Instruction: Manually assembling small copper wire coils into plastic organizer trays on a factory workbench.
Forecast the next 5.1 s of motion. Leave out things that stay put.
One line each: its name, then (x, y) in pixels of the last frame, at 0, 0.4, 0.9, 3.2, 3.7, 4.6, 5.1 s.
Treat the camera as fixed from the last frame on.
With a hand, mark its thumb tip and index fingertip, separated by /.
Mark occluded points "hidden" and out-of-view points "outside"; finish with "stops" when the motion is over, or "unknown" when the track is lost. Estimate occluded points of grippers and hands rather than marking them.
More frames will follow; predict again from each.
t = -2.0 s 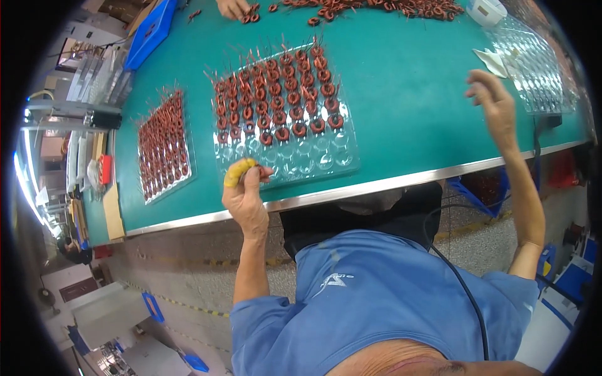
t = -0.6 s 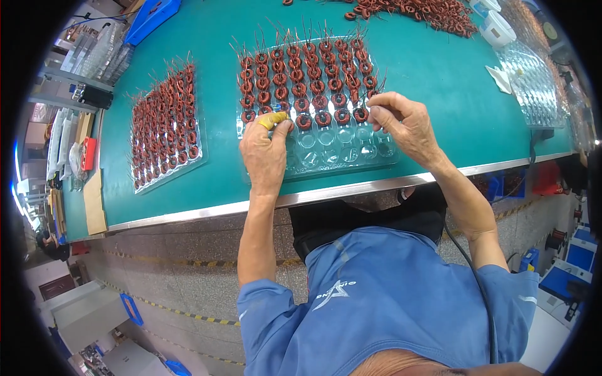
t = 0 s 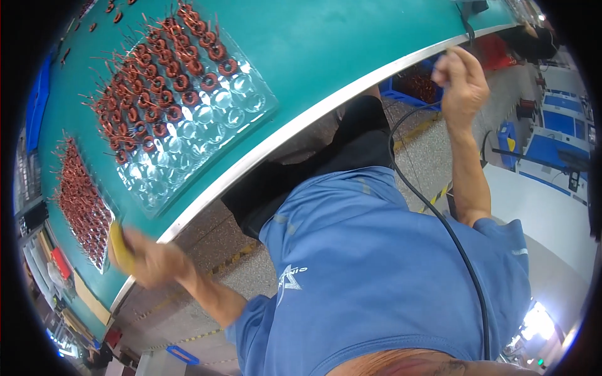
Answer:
copper wire ring coil: hidden hidden hidden (310, 20) (280, 48) (341, 66) (370, 70)
left hand: (127, 226)/(116, 223) (245, 238)/(249, 239) (258, 229)/(259, 230) (292, 8)/(305, 4) (272, 41)/(267, 24) (343, 63)/(341, 53) (358, 67)/(368, 56)
right hand: (449, 58)/(443, 49) (394, 149)/(390, 150) (381, 121)/(380, 120) (328, 5)/outside (332, 31)/(304, 17) (351, 24)/(355, 42) (395, 47)/(384, 33)

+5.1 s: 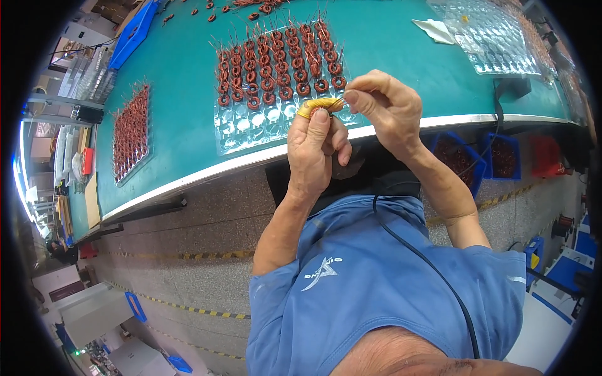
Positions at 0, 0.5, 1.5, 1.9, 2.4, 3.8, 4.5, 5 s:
copper wire ring coil: (328, 113) (319, 101) (318, 127) (315, 137) (295, 141) (241, 122) (234, 106) (243, 106)
left hand: (316, 108)/(337, 104) (331, 100)/(323, 86) (313, 142)/(316, 125) (327, 151)/(317, 124) (298, 142)/(286, 104) (244, 124)/(237, 118) (244, 111)/(238, 111) (236, 105)/(227, 103)
right hand: (348, 95)/(348, 85) (346, 85)/(341, 95) (332, 112)/(335, 127) (332, 121)/(346, 128) (331, 100)/(321, 114) outside (259, 7)/(260, 5) (253, 11)/(245, 6)

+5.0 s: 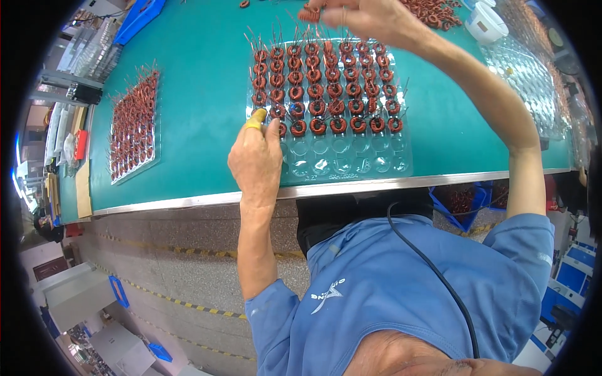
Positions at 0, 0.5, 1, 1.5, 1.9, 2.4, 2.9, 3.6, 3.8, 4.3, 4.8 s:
copper wire ring coil: (309, 15) (322, 138) (371, 161) (370, 152) (360, 173) (378, 164) (381, 170) (356, 201) (358, 197) (373, 193) (372, 182)
left hand: (276, 123)/(264, 117) (299, 115)/(337, 117) (398, 184)/(390, 151) (380, 163)/(381, 137) (378, 188)/(367, 145) (389, 176)/(385, 143) (384, 171)/(379, 142) (375, 206)/(367, 171) (371, 203)/(364, 165) (365, 202)/(379, 172) (384, 199)/(377, 160)
right hand: (329, 16)/(317, 6) (377, 180)/(355, 125) (401, 140)/(392, 132) (398, 141)/(390, 125) (398, 159)/(385, 146) (408, 140)/(408, 141) (417, 171)/(431, 177) (413, 161)/(390, 177) (410, 167)/(387, 173) (399, 186)/(398, 154) (420, 141)/(403, 139)

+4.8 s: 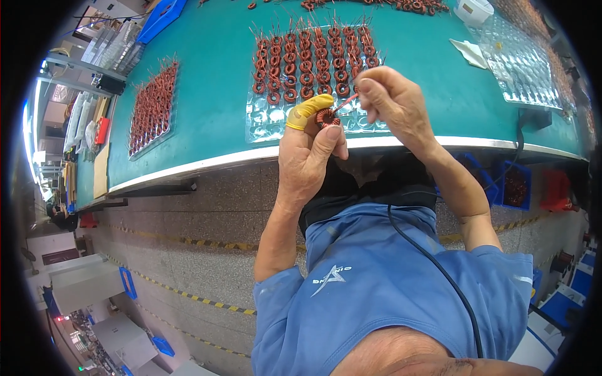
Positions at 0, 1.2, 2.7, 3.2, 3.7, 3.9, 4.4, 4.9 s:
copper wire ring coil: (327, 119) (337, 146) (313, 113) (318, 114) (322, 118) (322, 119) (317, 112) (314, 113)
left hand: (334, 127)/(330, 101) (341, 161)/(336, 133) (326, 123)/(312, 95) (315, 134)/(320, 116) (318, 130)/(320, 116) (328, 129)/(322, 110) (332, 120)/(316, 98) (321, 123)/(312, 97)
right hand: (364, 80)/(357, 87) (353, 122)/(357, 134) (347, 96)/(339, 99) (348, 97)/(339, 96) (346, 102)/(343, 105) (345, 98)/(343, 100) (339, 92)/(343, 98) (333, 92)/(337, 95)

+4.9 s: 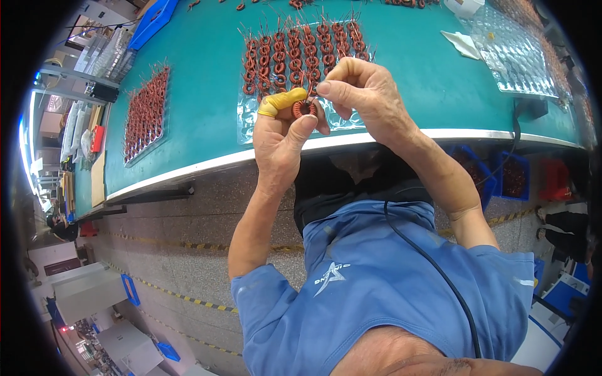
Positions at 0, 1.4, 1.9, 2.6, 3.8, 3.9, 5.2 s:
copper wire ring coil: (304, 110) (244, 90) (246, 100) stops
left hand: (312, 119)/(302, 93) (347, 197)/(343, 177) (338, 184)/(338, 168) (347, 190)/(346, 170) (317, 171)/(311, 163) (318, 171)/(312, 161) (357, 115)/(371, 113)
right hand: (323, 88)/(327, 90) (252, 88)/(251, 78) (247, 94)/(245, 83) (326, 5)/outside outside outside (377, 118)/(374, 96)

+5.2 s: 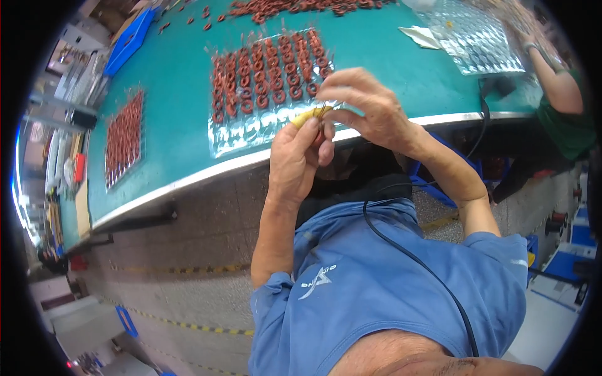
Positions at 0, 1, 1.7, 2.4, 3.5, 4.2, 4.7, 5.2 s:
copper wire ring coil: (318, 133) (296, 124) (282, 130) (283, 136) (334, 136) (325, 123) (331, 122) (328, 150)
left hand: (310, 117)/(324, 114) (296, 125)/(293, 107) (290, 126)/(283, 104) (291, 130)/(287, 113) (347, 134)/(346, 118) (325, 117)/(337, 108) (336, 129)/(337, 115) (336, 167)/(328, 146)
right hand: (330, 116)/(322, 96) (323, 133)/(325, 123) (331, 109)/(324, 104) (349, 101)/(344, 113) (362, 107)/(358, 113) (368, 102)/(367, 89) (352, 112)/(352, 130) (338, 136)/(341, 146)

